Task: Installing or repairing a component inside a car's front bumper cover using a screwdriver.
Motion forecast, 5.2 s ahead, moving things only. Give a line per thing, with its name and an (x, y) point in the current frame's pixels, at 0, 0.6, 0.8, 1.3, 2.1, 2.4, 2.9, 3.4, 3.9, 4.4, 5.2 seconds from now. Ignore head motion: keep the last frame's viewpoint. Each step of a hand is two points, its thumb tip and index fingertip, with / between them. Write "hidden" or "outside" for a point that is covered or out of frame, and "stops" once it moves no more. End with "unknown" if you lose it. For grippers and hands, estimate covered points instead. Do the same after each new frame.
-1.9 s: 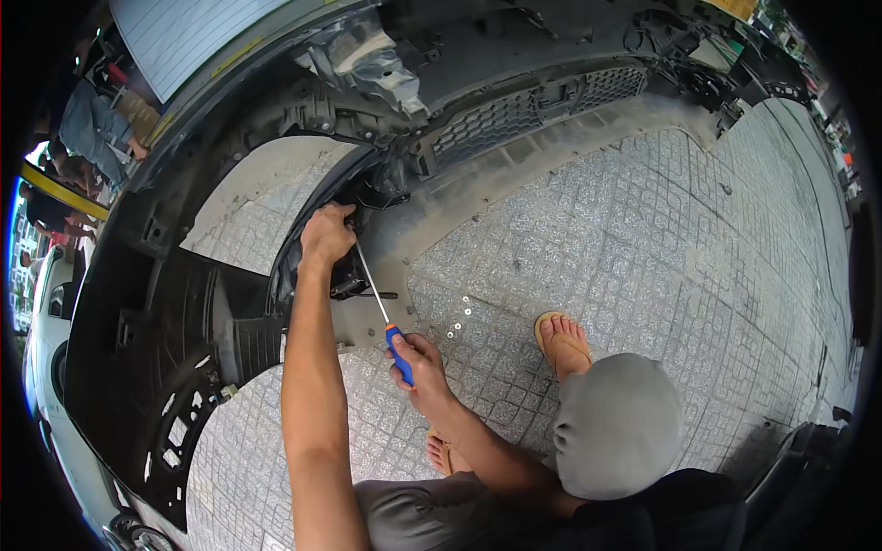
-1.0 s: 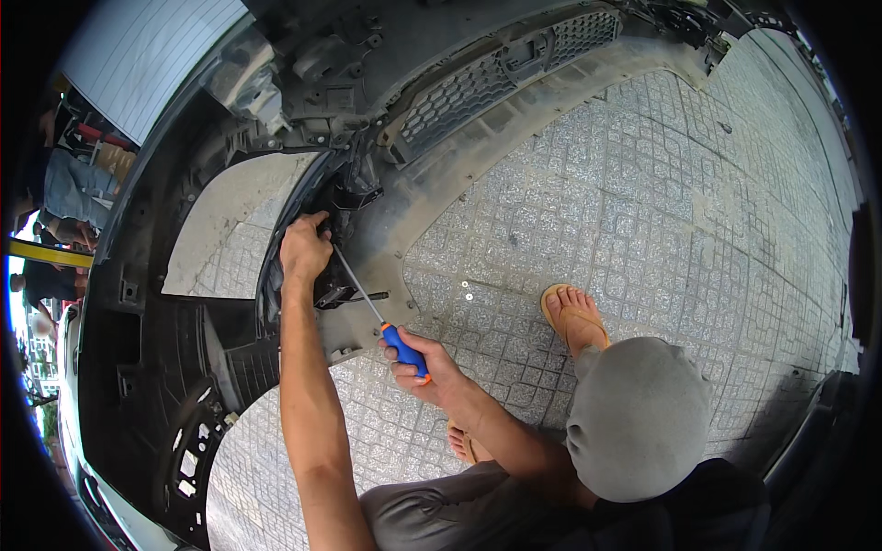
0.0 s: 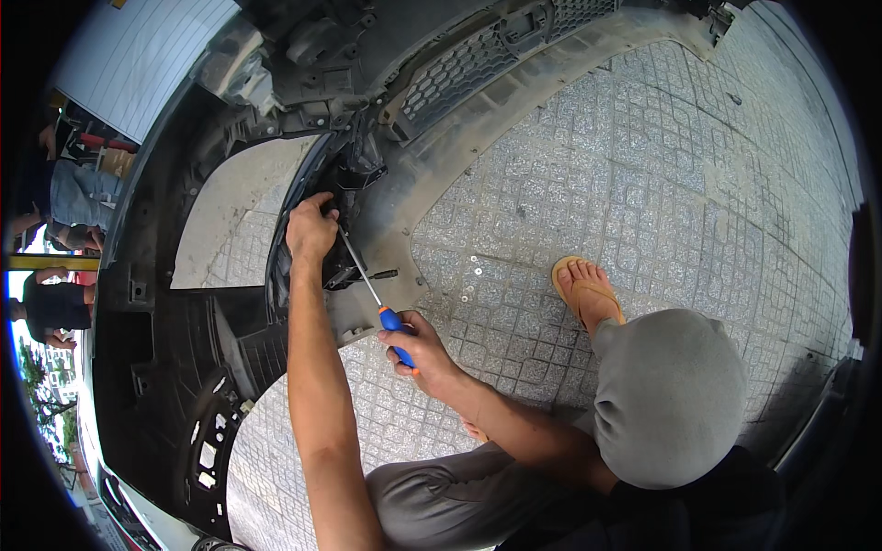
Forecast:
right hand: (383, 326)/(385, 326) (395, 315)/(382, 321) (389, 319)/(402, 309) (387, 320)/(383, 320) (393, 322)/(403, 313) (400, 312)/(389, 317) (388, 318)/(394, 308) (388, 316)/(396, 306) (384, 312)/(378, 319) (398, 302)/(385, 312) (393, 306)/(394, 307)

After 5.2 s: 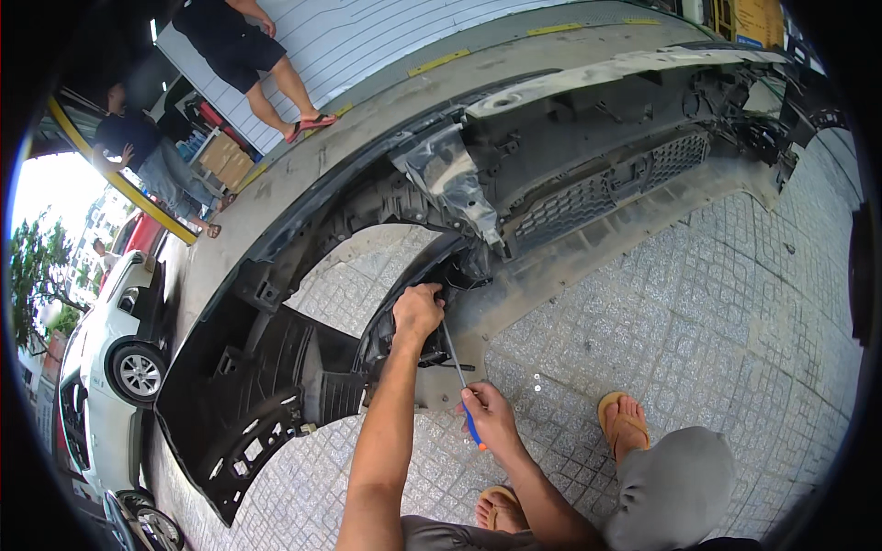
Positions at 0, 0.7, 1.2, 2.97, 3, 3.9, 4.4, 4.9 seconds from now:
blue and orange screwdriver: (466, 401) (472, 383) (474, 379) (468, 399) (469, 399) (467, 398) (458, 405) (503, 427)
left hand: (440, 303)/(439, 287) (441, 296)/(439, 282) (443, 288)/(441, 274) (460, 408)/(489, 417) (464, 408)/(490, 418) (455, 401)/(484, 407) (445, 409)/(474, 410) (491, 435)/(514, 438)
right hand: (464, 391)/(462, 392) (459, 387)/(476, 370) (466, 378)/(475, 373) (459, 357)/(458, 366) (460, 356)/(460, 366) (471, 344)/(473, 351) (461, 364)/(462, 377) (523, 368)/(515, 374)

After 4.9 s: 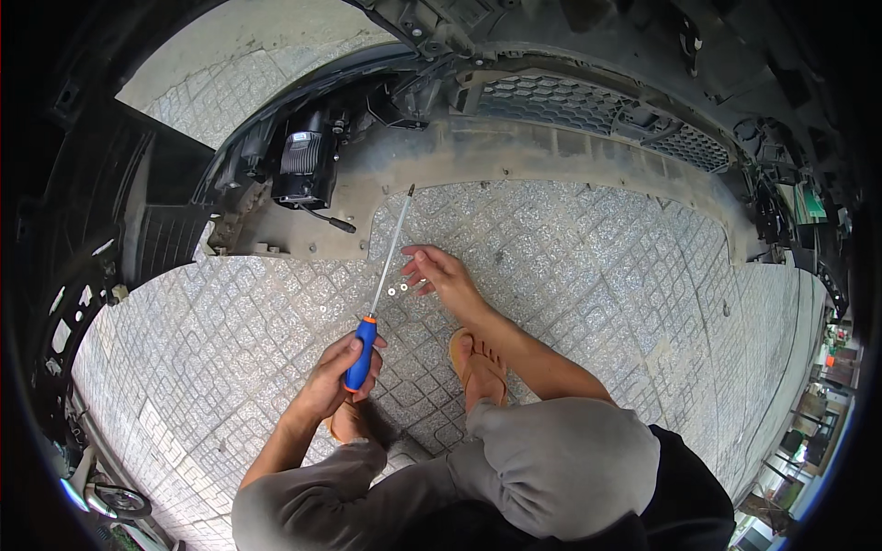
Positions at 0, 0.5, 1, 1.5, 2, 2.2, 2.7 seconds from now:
blue and orange screwdriver: (368, 326) (321, 298) (323, 283) (324, 283) (325, 284) (327, 282) (320, 284)
left hand: (350, 334)/(377, 343) (304, 311)/(340, 315) (304, 297)/(343, 302) (305, 292)/(347, 302) (304, 288)/(330, 314) (304, 289)/(344, 316) (297, 289)/(337, 304)
right hand: (416, 256)/(404, 256) (339, 159)/(334, 173) (335, 150)/(341, 170) (334, 150)/(343, 169) (332, 149)/(341, 168) (336, 148)/(343, 166) (357, 157)/(359, 157)

